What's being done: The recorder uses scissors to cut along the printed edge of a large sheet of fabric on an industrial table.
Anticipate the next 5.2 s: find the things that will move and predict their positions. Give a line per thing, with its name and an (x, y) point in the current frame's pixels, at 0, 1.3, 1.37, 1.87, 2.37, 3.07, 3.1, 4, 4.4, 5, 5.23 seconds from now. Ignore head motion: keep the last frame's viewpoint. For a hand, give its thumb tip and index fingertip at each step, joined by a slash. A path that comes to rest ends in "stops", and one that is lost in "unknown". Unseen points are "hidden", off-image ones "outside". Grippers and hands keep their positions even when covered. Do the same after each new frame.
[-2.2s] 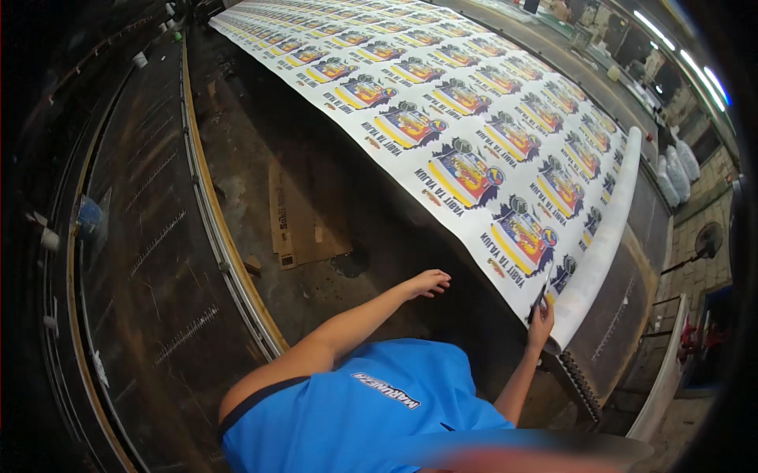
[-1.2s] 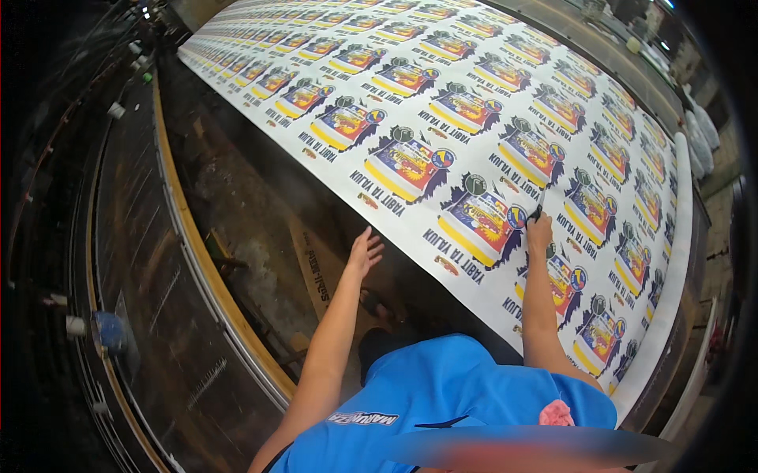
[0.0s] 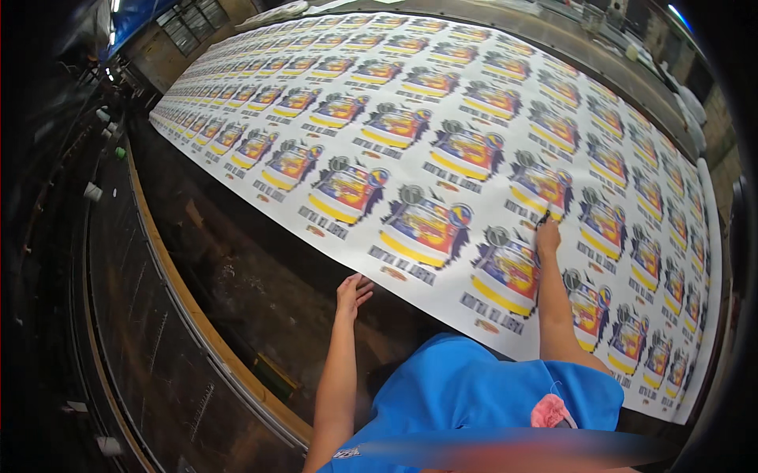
black-handled scissors: (546, 215) (294, 136) (289, 132) (240, 114) (236, 112) (210, 101) (207, 101) (196, 106) (183, 99) (175, 102) (176, 102)
left hand: (357, 275)/(360, 276) (204, 226)/(208, 227) (201, 221)/(206, 221) (187, 202)/(192, 204) (174, 164)/(177, 164) (160, 156)/(163, 157) (160, 156)/(162, 157) (153, 136)/(156, 137) (150, 135)/(152, 135) (143, 133)/(145, 133) (147, 129)/(149, 129)
right hand: (543, 224)/(548, 223) (291, 144)/(300, 135) (283, 140)/(292, 131) (236, 122)/(243, 113) (233, 120)/(238, 111) (207, 108)/(212, 103) (203, 109)/(208, 103) (195, 108)/(198, 106) (180, 105)/(184, 101) (173, 107)/(175, 103) (174, 107)/(176, 103)

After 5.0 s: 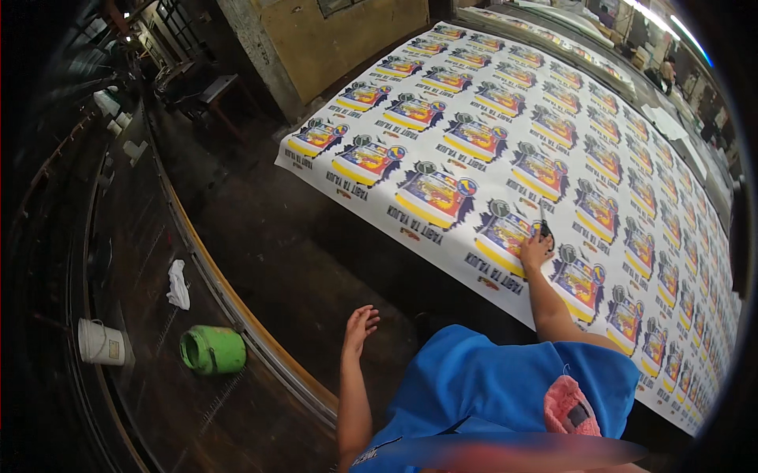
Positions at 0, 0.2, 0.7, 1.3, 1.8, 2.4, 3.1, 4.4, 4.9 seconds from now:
black-handled scissors: (544, 226) (549, 229) (517, 207) (391, 133) (386, 128) (389, 129) (378, 142) (332, 196) (329, 194)
large printed white fabric sheet: (574, 189) (574, 189) (574, 189) (574, 189) (574, 189) (574, 189) (482, 116) (425, 87) (437, 77)
left hand: (367, 311)/(372, 307) (361, 276)/(366, 275) (321, 178)/(318, 173) (351, 134)/(351, 119) (344, 132)/(343, 119) (340, 131)/(341, 119) (329, 122)/(329, 125) (333, 118)/(335, 122) (328, 117)/(328, 120)
right hand: (528, 239)/(540, 230) (534, 242)/(547, 232) (498, 211)/(512, 208) (378, 144)/(389, 136) (371, 141)/(384, 134) (371, 141)/(383, 133) (371, 150)/(378, 150) (325, 192)/(332, 200) (323, 192)/(330, 197)

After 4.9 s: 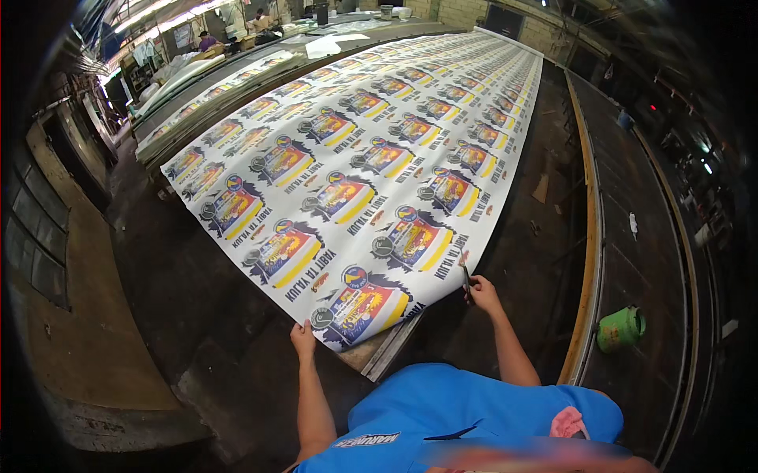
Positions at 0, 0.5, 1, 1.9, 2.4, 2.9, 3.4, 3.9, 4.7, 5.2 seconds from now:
black-handled scissors: (465, 280) (436, 276) (365, 302) (365, 289) (361, 292) (367, 293) (367, 325) (420, 313) (478, 310) (475, 318)
large printed white fabric sheet: (397, 130) (390, 130) (363, 151) (366, 147) (364, 149) (343, 157) (353, 153) (401, 144) (435, 130) (422, 146)
left hand: (307, 320)/(307, 324) (304, 324)/(303, 325) (310, 319)/(308, 325) (311, 317)/(309, 322) (319, 322)/(322, 329) (364, 349)/(362, 344) (355, 351)/(359, 352) (355, 349)/(356, 349) (337, 359)/(331, 359) (345, 364)/(338, 361)
right hand: (465, 286)/(467, 280) (438, 288)/(438, 279) (369, 309)/(368, 298) (372, 301)/(372, 292) (369, 302)/(369, 293) (372, 304)/(372, 295) (376, 336)/(370, 325) (427, 325)/(422, 310) (477, 319)/(475, 309) (476, 323)/(476, 315)

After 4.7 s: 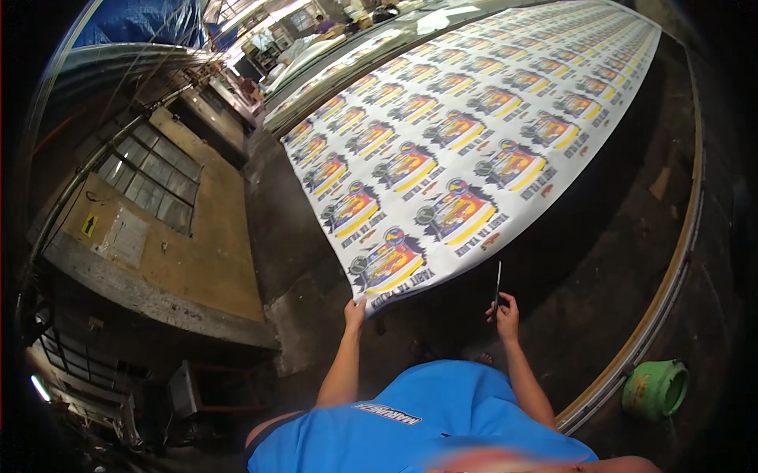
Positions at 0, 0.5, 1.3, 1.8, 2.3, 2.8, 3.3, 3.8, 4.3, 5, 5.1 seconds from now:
black-handled scissors: (497, 296) (507, 306) (386, 323) (378, 334) (376, 330) (362, 318) (401, 320) (517, 353) (524, 311) (465, 242) (447, 250)
large printed white fabric sheet: (480, 106) (451, 124) (343, 188) (335, 185) (319, 183) (318, 188) (336, 181) (393, 178) (417, 143) (402, 111) (400, 107)
left hand: (364, 297)/(363, 297) (362, 300)/(360, 297) (375, 321)/(380, 314) (349, 330)/(354, 328) (373, 341)/(379, 340) (350, 327)/(355, 324) (401, 321)/(402, 311) (428, 301)/(427, 291) (419, 256)/(407, 244) (391, 250)/(376, 241) (387, 253)/(372, 244)
right hand: (491, 305)/(496, 294) (504, 312)/(509, 304) (388, 311)/(389, 320) (372, 324)/(381, 327) (379, 331)/(376, 327) (371, 315)/(358, 314) (411, 335)/(401, 316) (524, 363)/(520, 343) (528, 318)/(525, 307) (463, 251)/(464, 245) (447, 259)/(446, 251)

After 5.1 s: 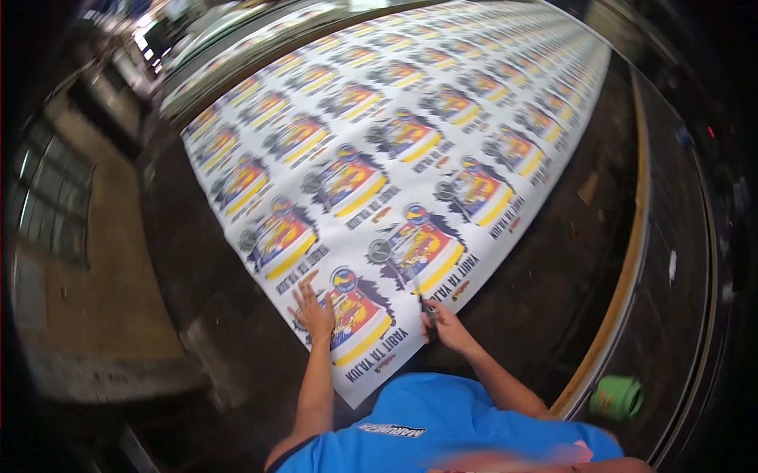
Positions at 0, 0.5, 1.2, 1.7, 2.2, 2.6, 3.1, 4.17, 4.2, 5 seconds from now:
black-handled scissors: (422, 305) (456, 305) (535, 321) (523, 333) (528, 340) (531, 331) (529, 260) (515, 256) (511, 258) (486, 308)
large printed white fabric sheet: (403, 124) (510, 112) (577, 164) (577, 164) (577, 176) (605, 190) (530, 174) (442, 151) (438, 152) (526, 159)
left hand: (329, 296)/(306, 284) (325, 296)/(304, 283) (375, 299)/(351, 287) (412, 348)/(393, 339) (397, 325)/(398, 321) (398, 326)/(404, 341) (402, 332)/(407, 346) (413, 345)/(413, 360) (413, 346)/(413, 361) (402, 344)/(408, 345)
right hand: (425, 318)/(420, 305) (455, 317)/(453, 302) (534, 327)/(528, 320) (525, 339)/(516, 335) (529, 346)/(522, 341) (529, 340)/(524, 327) (525, 260)/(521, 255) (499, 255)/(509, 251) (498, 257)/(507, 254) (493, 316)/(481, 317)

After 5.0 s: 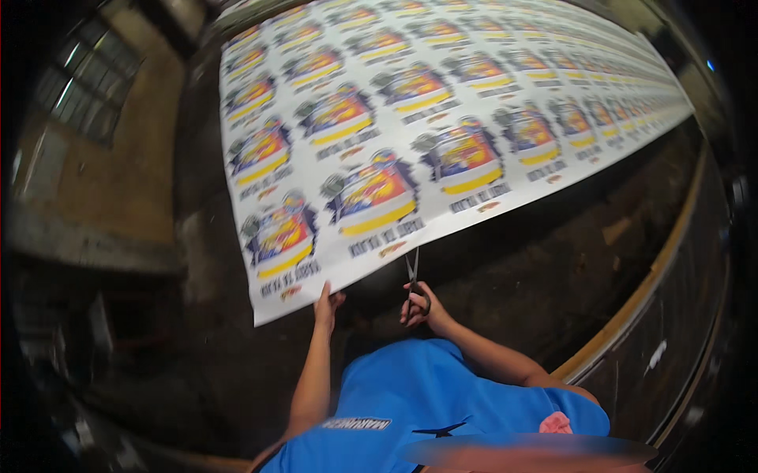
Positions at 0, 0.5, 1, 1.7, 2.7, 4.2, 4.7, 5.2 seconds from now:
black-handled scissors: (413, 281) (362, 300) (368, 292) (313, 176) (285, 84) (443, 212) (396, 119) (352, 68)
large printed white fabric sheet: (438, 106) (414, 174) (396, 192) (367, 127) (359, 112) (479, 144) (466, 96) (436, 85)
left hand: (325, 283)/(333, 286) (324, 274)/(328, 275) (332, 274)/(340, 279) (332, 293)/(336, 305) (346, 306)/(347, 308) (419, 238)/(421, 243) (421, 252)/(423, 266) (418, 273)/(420, 277)
right hand: (414, 293)/(406, 289) (357, 309)/(360, 307) (364, 300)/(365, 281) (308, 179)/(310, 172) (281, 85)/(280, 81) (442, 215)/(440, 202) (389, 118)/(390, 112) (344, 67)/(349, 66)

